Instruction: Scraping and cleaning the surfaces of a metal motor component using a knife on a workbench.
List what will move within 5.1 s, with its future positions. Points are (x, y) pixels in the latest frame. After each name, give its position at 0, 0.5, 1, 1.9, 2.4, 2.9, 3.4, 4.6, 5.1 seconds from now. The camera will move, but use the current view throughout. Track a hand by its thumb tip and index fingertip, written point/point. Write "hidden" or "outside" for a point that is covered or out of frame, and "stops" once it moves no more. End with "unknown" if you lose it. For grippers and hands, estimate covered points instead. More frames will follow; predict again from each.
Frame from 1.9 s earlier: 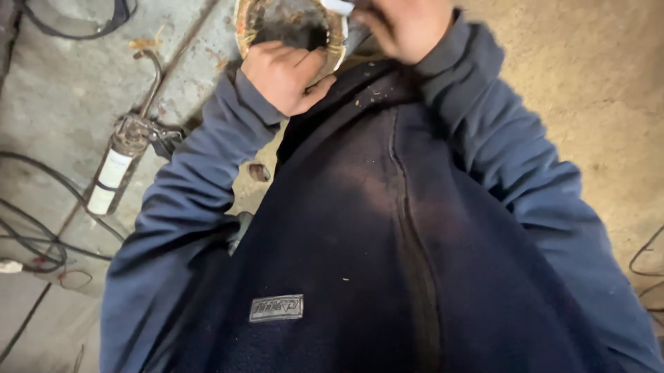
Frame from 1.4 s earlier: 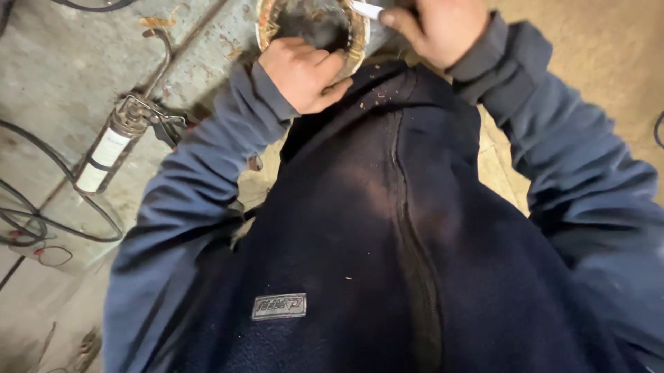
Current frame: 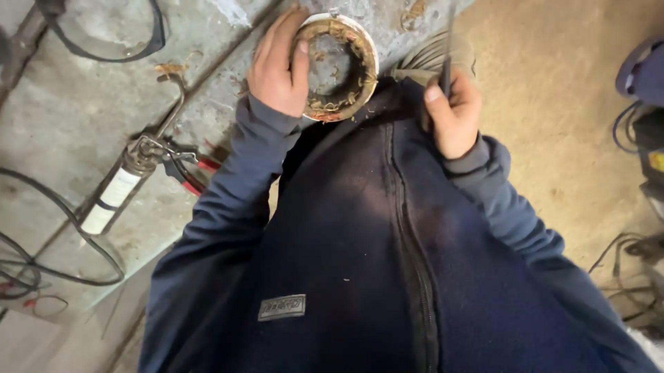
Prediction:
ring-shaped motor stator with windings: (328, 67) (344, 80) (349, 74) (340, 77) (349, 72) (350, 77) (351, 92) (351, 96) (340, 101)
knife with dark handle: (448, 57) (380, 44) (388, 32) (404, 103) (412, 54) (374, 51) (382, 88) (397, 136) (373, 104)
left hand: (304, 44)/(304, 15) (357, 61)/(363, 46) (357, 64)/(358, 55) (355, 56)/(365, 42) (348, 77)/(352, 64) (357, 60)/(357, 49) (367, 84)/(368, 69) (349, 66)/(351, 52) (336, 70)/(341, 50)
right hand: (429, 88)/(429, 94) (373, 59)/(385, 44) (385, 45)/(394, 43) (413, 116)/(415, 109) (419, 61)/(415, 64) (386, 47)/(384, 47) (388, 86)/(407, 94) (400, 140)/(415, 145) (378, 105)/(393, 111)

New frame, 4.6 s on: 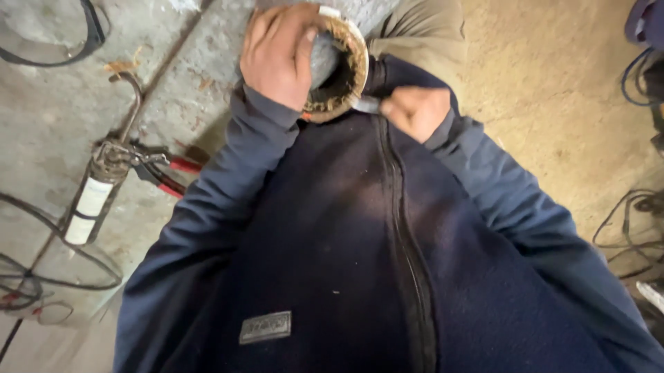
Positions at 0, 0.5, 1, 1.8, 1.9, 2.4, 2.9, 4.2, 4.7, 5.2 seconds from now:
ring-shaped motor stator with windings: (316, 65) (305, 73) (296, 70) (286, 49) (290, 46) (290, 39) (290, 44) (277, 46) (285, 46) (310, 32)
knife with dark handle: (378, 106) (346, 72) (372, 62) (341, 45) (343, 42) (344, 37) (340, 28) (354, 28) (366, 6) (378, 30)
left hand: (309, 30)/(310, 12) (294, 37)/(296, 11) (284, 34)/(289, 16) (289, 22)/outside (282, 17)/outside (276, 1)/outside (276, 3)/outside (256, 23)/outside (292, 24)/(295, 3) (295, 22)/outside
right hand: (381, 110)/(399, 114) (351, 72)/(369, 78) (373, 72)/(379, 78) (354, 70)/(344, 27) (353, 70)/(342, 25) (356, 63)/(345, 21) (355, 58)/(344, 14) (357, 41)/(334, 0) (373, 23)/outside (387, 51)/(378, 8)

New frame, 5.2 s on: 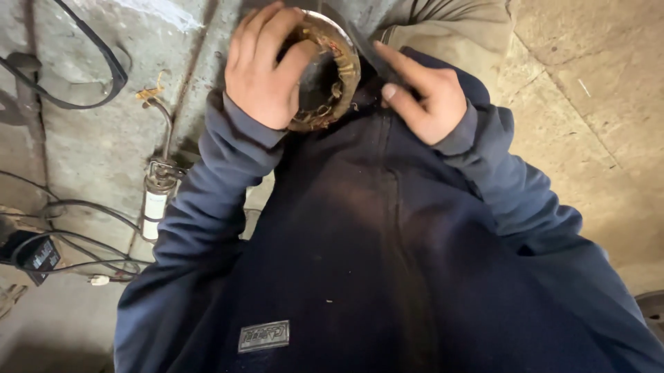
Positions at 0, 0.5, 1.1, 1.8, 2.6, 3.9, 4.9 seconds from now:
ring-shaped motor stator with windings: (311, 73) (307, 75) (314, 64) (310, 86) (324, 80) hidden (308, 77)
knife with dark handle: (381, 66) (376, 79) (401, 70) (354, 91) (363, 122) (356, 68) (354, 108)
left hand: (296, 64)/(310, 40) (317, 62)/(306, 54) (310, 61)/(306, 33) (309, 50)/(312, 40) (299, 48)/(296, 28) unknown
right hand: (390, 87)/(380, 45) (396, 97)/(374, 64) (421, 80)/(397, 60) (361, 98)/(380, 95) (372, 120)/(386, 119) (363, 75)/(381, 75) (361, 112)/(379, 114)

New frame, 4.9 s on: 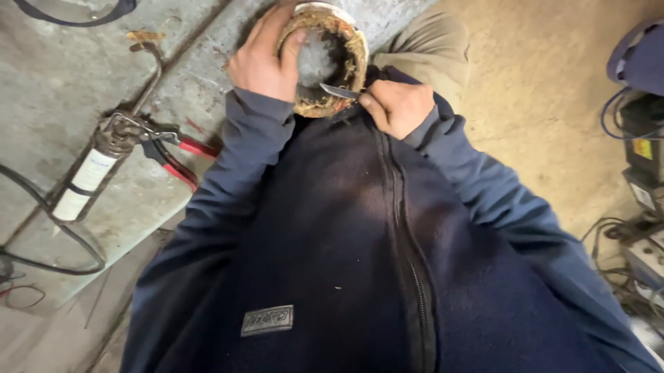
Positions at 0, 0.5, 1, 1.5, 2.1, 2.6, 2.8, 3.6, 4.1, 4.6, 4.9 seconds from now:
ring-shaped motor stator with windings: (320, 60) (317, 64) (320, 58) (295, 67) (305, 78) (326, 68) (322, 74) (324, 67) (326, 67) (328, 65) (334, 60)
knife with dark handle: (357, 96) (359, 76) (390, 80) (397, 110) (401, 114) (397, 83) (386, 90) (376, 69) (357, 41) (366, 44) (360, 51)
left hand: (301, 33)/(290, 6) (297, 34)/(287, 6) (293, 35)/(287, 4) (258, 75)/(244, 48) (308, 137)/(314, 58) (348, 115)/(309, 43) (333, 79)/(310, 23) (301, 69)/(296, 32) (297, 53)/(296, 20) (323, 42)/(339, 12) (313, 50)/(325, 27)
right hand: (363, 101)/(380, 104) (364, 83)/(380, 86) (395, 89)/(398, 86) (414, 128)/(399, 102) (409, 123)/(391, 96) (405, 100)/(389, 66) (396, 103)/(381, 70) (392, 92)/(372, 56) (383, 61)/(357, 31) (389, 65)/(364, 32) (388, 63)/(355, 38)

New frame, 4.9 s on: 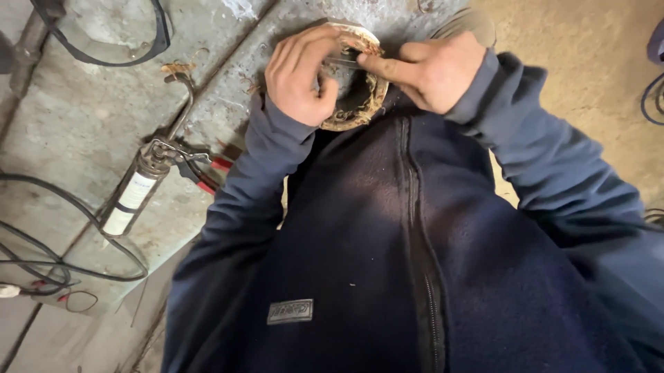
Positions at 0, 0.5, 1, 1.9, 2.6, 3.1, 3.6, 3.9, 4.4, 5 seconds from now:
ring-shaped motor stator with windings: (342, 77) (339, 77) (332, 82) (332, 61) (332, 61) (337, 61) (339, 54) (346, 54) (334, 57) (332, 69)
knife with dark handle: (368, 67) (373, 73) (422, 54) (396, 68) (389, 52) (368, 56) (365, 49) (366, 39) (365, 26) (341, 31)
left hand: (322, 70)/(332, 47) (325, 68)/(341, 41) (327, 61)/(333, 38) (198, 46)/(192, 50) (260, 51)/(255, 30) (305, 45)/(303, 36) (316, 44)/(316, 33) (323, 45)/(319, 42) (319, 71)/(298, 38) (305, 66)/(282, 27)
right hand: (397, 76)/(362, 56) (405, 87)/(373, 67) (434, 72)/(423, 43) (406, 83)/(385, 47) (397, 70)/(379, 39) (380, 71)/(363, 38) (378, 67)/(361, 32) (375, 56)/(361, 17) (384, 47)/(361, 15) (381, 37)/(334, 26)

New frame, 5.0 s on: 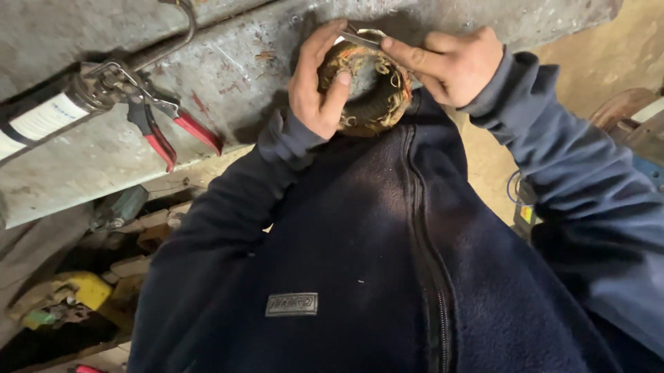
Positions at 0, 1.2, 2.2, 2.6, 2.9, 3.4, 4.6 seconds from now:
ring-shaped motor stator with windings: (363, 82) (367, 82) (372, 93) (374, 95) (368, 92) (372, 95) (379, 92)
knife with dark handle: (386, 49) (446, 48) (430, 73) (454, 62) (453, 100) (444, 88) (441, 94)
left hand: (344, 73)/(332, 25) (345, 73)/(342, 38) (331, 65)/(324, 17) (336, 60)/(338, 29) (371, 65)/(377, 55) (377, 46)/(378, 40) (368, 58)/(366, 36)
right hand: (420, 66)/(385, 43) (459, 75)/(439, 50) (446, 97)/(420, 70) (457, 81)/(457, 51) (450, 114)/(458, 88) (446, 97)/(443, 69) (448, 104)/(455, 91)

